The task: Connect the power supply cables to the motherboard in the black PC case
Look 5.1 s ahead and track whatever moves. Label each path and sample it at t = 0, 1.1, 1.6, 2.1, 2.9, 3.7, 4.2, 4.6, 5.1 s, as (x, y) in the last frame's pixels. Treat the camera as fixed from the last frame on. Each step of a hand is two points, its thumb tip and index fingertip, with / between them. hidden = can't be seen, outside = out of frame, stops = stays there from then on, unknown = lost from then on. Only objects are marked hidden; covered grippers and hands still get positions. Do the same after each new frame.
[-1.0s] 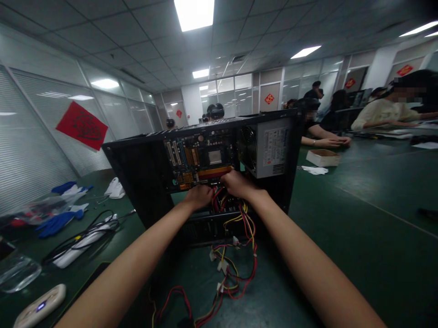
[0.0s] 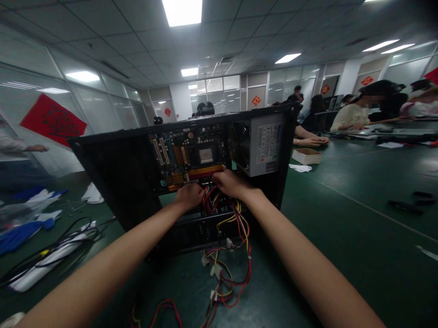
red, yellow and black power supply cable bundle: (224, 219) (226, 221) (215, 208) (207, 245) (196, 224) (194, 215) (180, 219) (194, 225) (197, 244)
left hand: (207, 188)/(202, 198) (209, 193)/(205, 199) (253, 286)/(236, 247) unknown
right hand: (218, 183)/(211, 184) (214, 185)/(212, 187) (212, 184)/(197, 189) (207, 218)/(200, 230) (226, 225)/(220, 232) (225, 199)/(214, 206) (214, 290)/(209, 262) (210, 202)/(203, 209) (233, 251)/(221, 270)

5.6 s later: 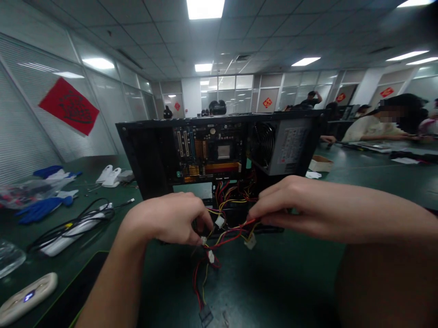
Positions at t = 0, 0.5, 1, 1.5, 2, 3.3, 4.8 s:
red, yellow and black power supply cable bundle: (227, 226) (236, 227) (228, 231) (225, 220) (223, 201) (207, 209) (238, 195)
left hand: (202, 243)/(214, 236) (218, 257)/(206, 258) (221, 220)/(214, 227) (196, 205)/(196, 210) (113, 164)/(112, 157) unknown
right hand: (264, 222)/(246, 232) (259, 201)/(247, 198) (250, 234)/(243, 239) (247, 236)/(251, 240) (249, 198)/(250, 206) (238, 179)/(226, 173) (267, 128)/(255, 140)

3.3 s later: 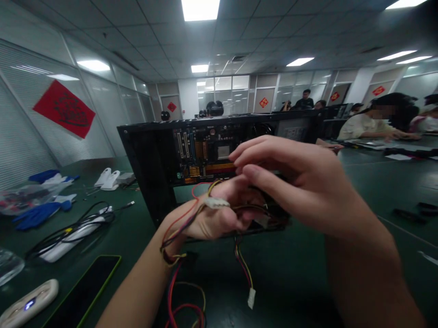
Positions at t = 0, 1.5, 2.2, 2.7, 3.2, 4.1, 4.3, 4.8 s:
red, yellow and black power supply cable bundle: (212, 210) (241, 196) (246, 192) (242, 199) (241, 197) (246, 204) (242, 193) (234, 195)
right hand: (242, 179)/(230, 174) (268, 129)/(256, 141) (263, 180)/(255, 182) (250, 209)/(240, 218) (245, 185)/(231, 184) (232, 177)/(242, 201) (232, 188)/(218, 183) (235, 175)/(226, 173)

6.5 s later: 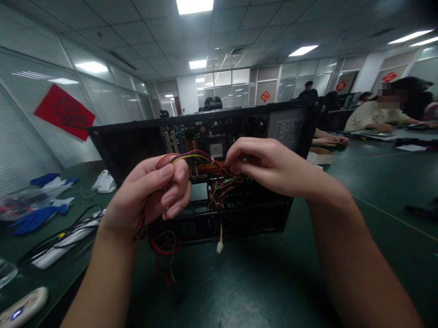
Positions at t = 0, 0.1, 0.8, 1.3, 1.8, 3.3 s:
red, yellow and black power supply cable bundle: (209, 178) (206, 177) (193, 175) (166, 198) (213, 169) (203, 175)
left hand: (181, 170)/(176, 186) (181, 170)/(178, 180) (152, 144)/(168, 152) (138, 134)/(161, 130) (173, 138)/(188, 154) (192, 166)/(185, 166)
right hand: (232, 169)/(219, 167) (228, 175)/(216, 175) (244, 145)/(236, 141) (178, 291)/(164, 265) (231, 126)/(223, 145) (200, 159)/(200, 161)

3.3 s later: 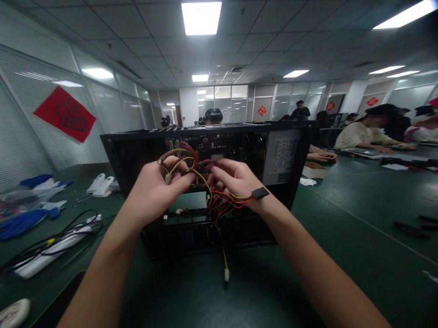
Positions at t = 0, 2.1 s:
red, yellow and black power supply cable bundle: (209, 184) (211, 210)
left hand: (199, 176)/(192, 175) (200, 217)/(204, 216)
right hand: (207, 169)/(205, 170) (223, 216)/(221, 222)

